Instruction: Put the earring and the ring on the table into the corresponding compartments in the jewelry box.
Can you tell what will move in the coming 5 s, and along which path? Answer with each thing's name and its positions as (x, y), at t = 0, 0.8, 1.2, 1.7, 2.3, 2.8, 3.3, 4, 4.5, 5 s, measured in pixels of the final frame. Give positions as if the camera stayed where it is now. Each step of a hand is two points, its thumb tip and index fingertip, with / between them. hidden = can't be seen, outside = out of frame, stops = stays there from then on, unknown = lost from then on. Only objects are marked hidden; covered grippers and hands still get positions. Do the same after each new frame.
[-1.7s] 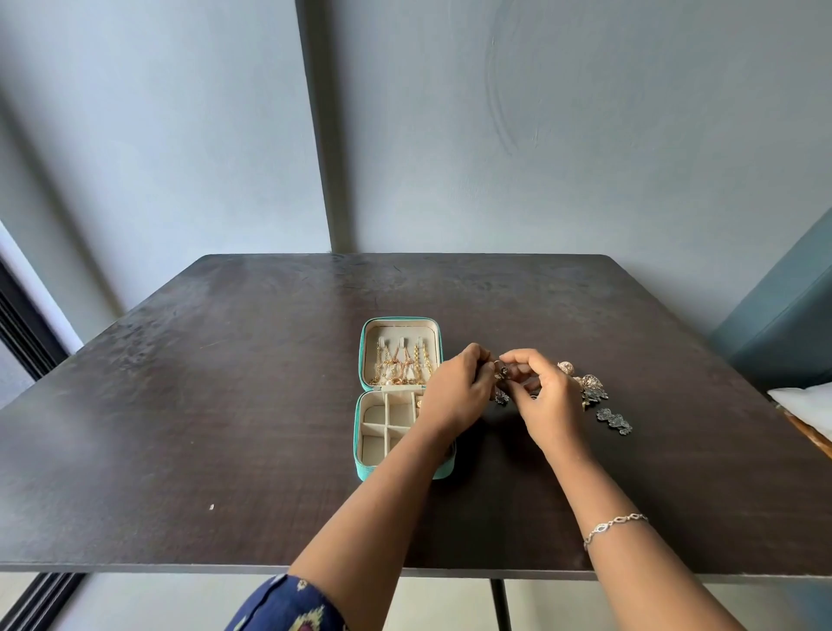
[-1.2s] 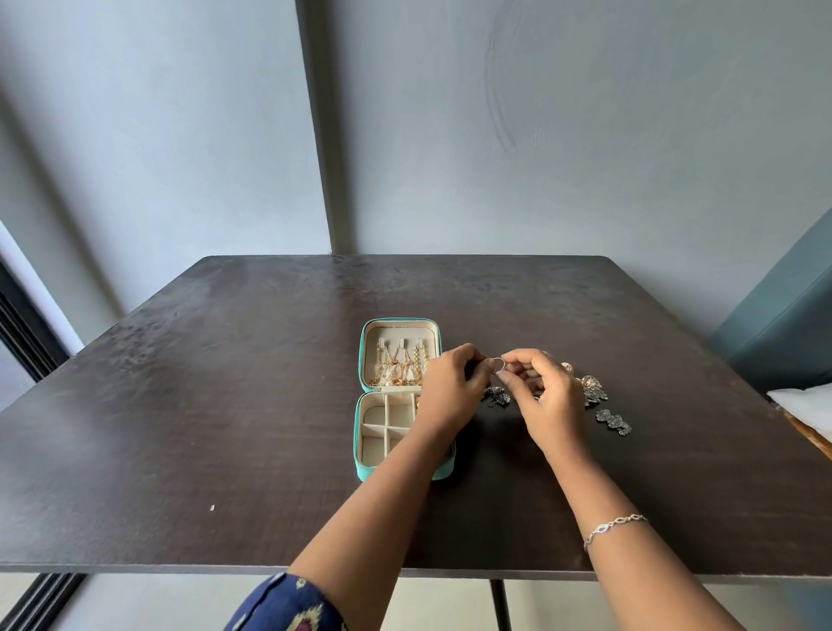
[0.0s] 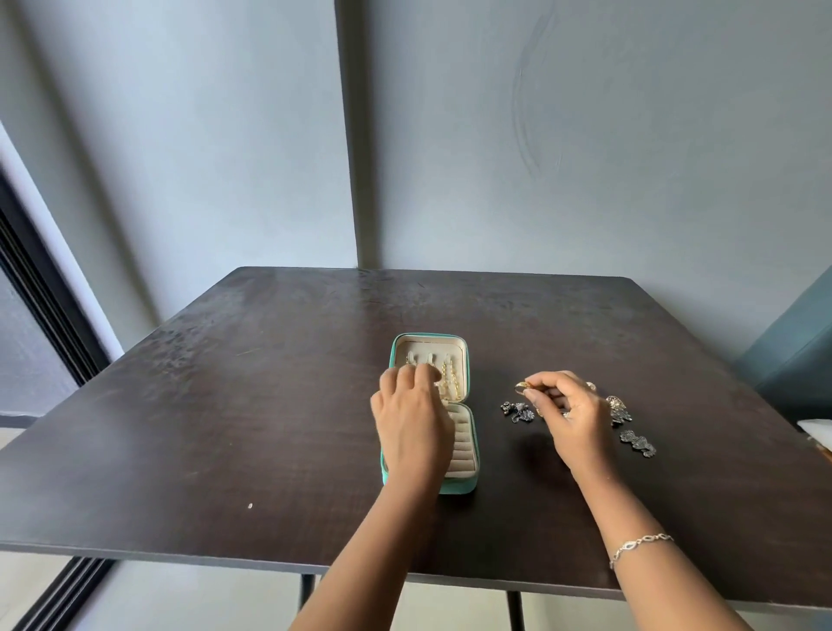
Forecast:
gold ring: (521, 386) (451, 418) (448, 426) stops
gold ring: hidden hidden hidden hidden hidden (538, 410) (545, 398) (539, 417) (525, 402) (435, 407)
left hand: (429, 396)/(437, 385) (387, 407)/(393, 397) (389, 408)/(395, 396) (388, 409)/(394, 398) (389, 408)/(394, 398) (388, 409)/(393, 399) (387, 408)/(392, 398) (386, 407)/(391, 397) (391, 408)/(389, 385) (422, 416)/(429, 414)
right hand: (528, 389)/(525, 385) (461, 417)/(458, 415) (457, 428)/(454, 424) (488, 420)/(482, 417) (548, 411)/(543, 409) (540, 404)/(528, 399) (551, 392)/(535, 393) (550, 406)/(542, 403) (528, 406)/(534, 414) (433, 417)/(429, 419)

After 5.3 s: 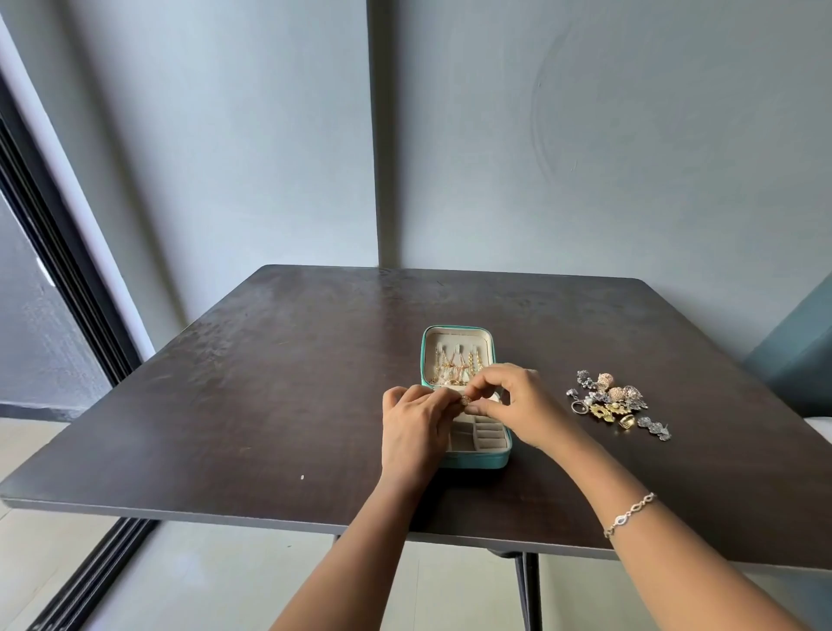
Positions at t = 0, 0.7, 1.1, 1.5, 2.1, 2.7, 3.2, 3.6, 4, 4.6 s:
gold ring: (463, 397) (483, 411) stops
gold ring: (627, 422) (627, 422) (627, 422) (627, 422) (627, 422) (597, 418) (468, 394) (465, 396) (468, 401) (462, 405)
left hand: (455, 402)/(458, 407) (436, 396)/(442, 377) (440, 394)/(444, 386) (436, 391)/(442, 383) (431, 389)/(438, 386) (444, 399)/(446, 400) (476, 410)/(457, 406) (465, 401)/(459, 398) (459, 405)/(456, 403) (454, 406)/(451, 409)
right hand: (467, 409)/(464, 398) (488, 413)/(485, 408) (487, 423)/(483, 412) (504, 412)/(498, 405) (660, 425)/(631, 409) (597, 421)/(590, 410) (471, 390)/(477, 395) (469, 399)/(470, 401) (468, 415)/(465, 391) (461, 410)/(454, 399)

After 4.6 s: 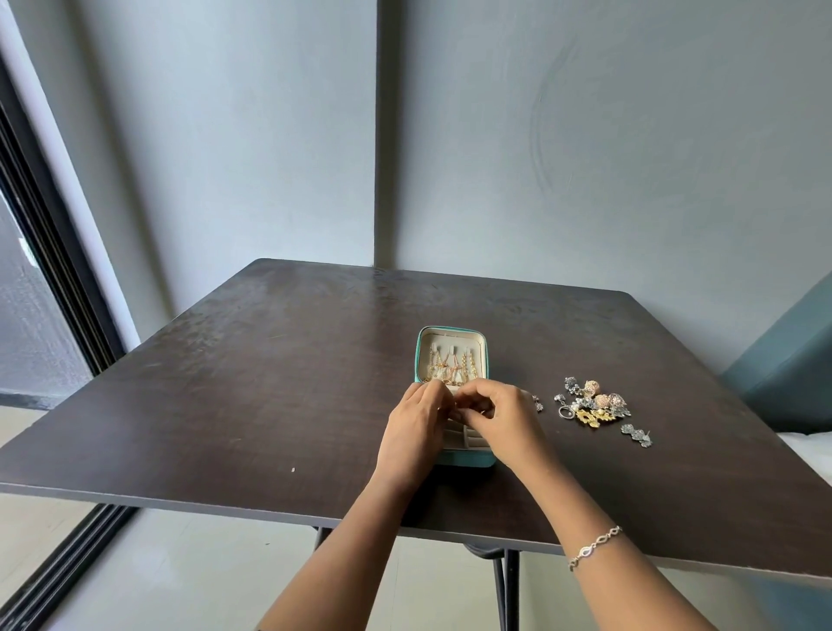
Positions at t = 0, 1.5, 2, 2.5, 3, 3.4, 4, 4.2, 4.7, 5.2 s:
gold ring: (455, 405) (473, 425) stops
silver ring: (567, 411) (567, 411) (567, 411) (566, 409) (521, 394) (462, 402) (484, 425) (476, 434) stops
left hand: (447, 405)/(444, 408) (429, 398)/(436, 388) (430, 398)/(434, 392) (430, 398)/(434, 392) (440, 408)/(444, 404) (454, 410)/(451, 409) (438, 397)/(444, 388) stops
right hand: (453, 410)/(447, 398) (479, 430)/(477, 420) (591, 424)/(591, 416) (563, 415)/(568, 407) (513, 403)/(523, 394) (469, 411)/(470, 402) (479, 423)/(483, 422) (474, 435)/(477, 432) (476, 428)/(478, 427) (524, 419)/(544, 387)

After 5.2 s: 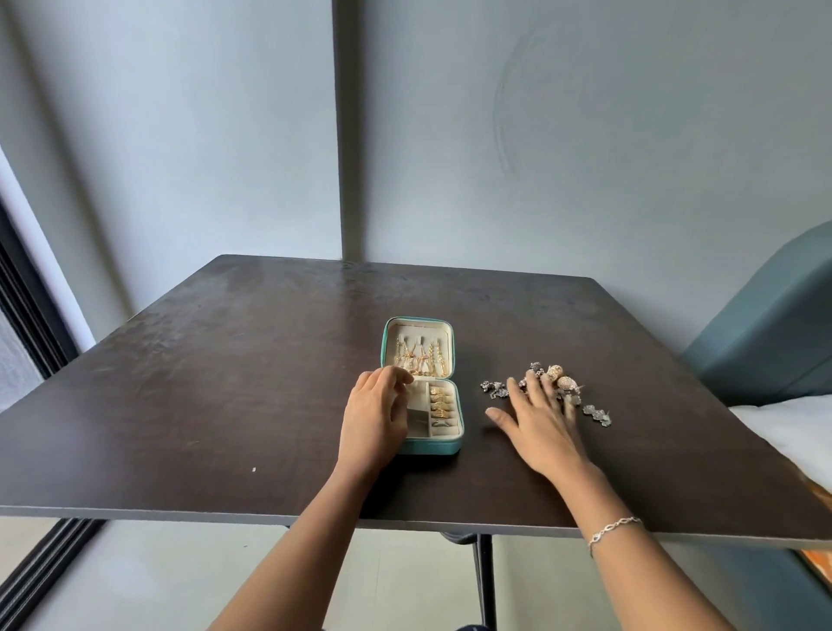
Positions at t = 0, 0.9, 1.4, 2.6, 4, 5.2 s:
gold flower earring: (532, 402) (532, 402) (532, 402) (535, 407) (429, 363) (365, 391)
gold flower earring: (553, 402) (538, 408) (544, 410) (541, 409) (525, 393) (418, 396)
left hand: (402, 390)/(406, 382) (394, 390)/(403, 387) (374, 386)/(387, 382) (521, 401)/(531, 397) (423, 353)/(426, 358) (370, 389)/(375, 380)
right hand: (490, 406)/(510, 374) (566, 420)/(535, 414) (582, 409)/(559, 385) (553, 423)/(541, 408) (528, 391)/(521, 384) (420, 388)/(410, 384)

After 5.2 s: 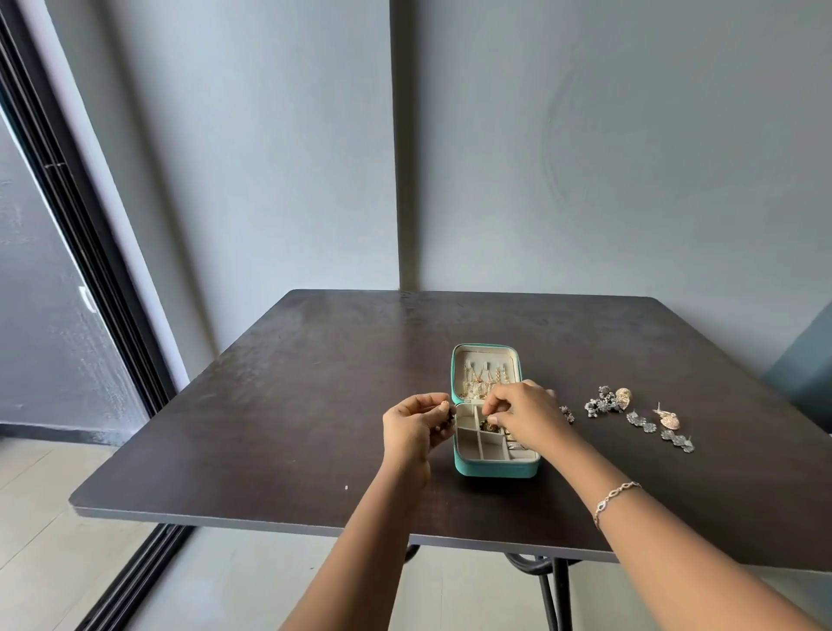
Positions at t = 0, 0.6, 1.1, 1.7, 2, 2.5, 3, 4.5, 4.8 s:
gold flower earring: (450, 415) (463, 399) (483, 401) (490, 421) (489, 423) (490, 422) (490, 422) hidden hidden
silver dangling earring: (567, 414) (567, 414) (567, 414) (567, 414) (567, 414) (567, 414) (567, 414) (559, 392) (555, 402)
left hand: (447, 413)/(452, 405) (462, 410)/(465, 398) (462, 410)/(466, 391) (465, 428)/(472, 416) (466, 428)/(474, 418) (467, 429)/(472, 414) (478, 428)/(474, 409) (528, 393)/(533, 381) (541, 387)/(553, 379)
right hand: (492, 412)/(482, 409) (473, 394)/(466, 392) (486, 397)/(483, 395) (493, 416)/(484, 414) (488, 419)/(479, 417) (494, 407)/(487, 407) (606, 429)/(599, 425) (554, 369)/(557, 373) (546, 375)/(550, 379)

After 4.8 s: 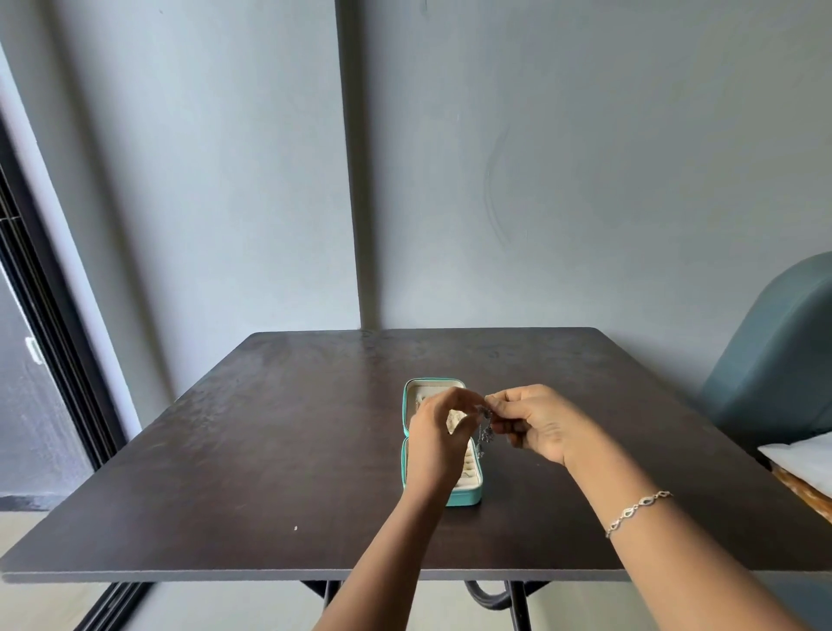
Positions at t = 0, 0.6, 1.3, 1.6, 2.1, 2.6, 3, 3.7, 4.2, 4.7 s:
silver dangling earring: (485, 428) (469, 420) (467, 425) (467, 429) (453, 427) (463, 427) (468, 431) (441, 439) (438, 449) (443, 449)
left hand: (475, 415)/(484, 407) (468, 404)/(470, 401) (465, 420)/(470, 420) (468, 421)/(470, 419) (459, 416)/(460, 413) (451, 412)/(463, 411) (471, 418)/(472, 399) (446, 427)/(452, 418) (438, 435)/(446, 427) (441, 440)/(450, 432)
right hand: (481, 404)/(482, 407) (473, 419)/(473, 403) (476, 396)/(478, 385) (474, 399)/(474, 387) (457, 412)/(457, 405) (467, 409)/(465, 413) (469, 406)/(466, 409) (568, 457)/(561, 451) (621, 445)/(613, 435) (571, 412)/(559, 409)

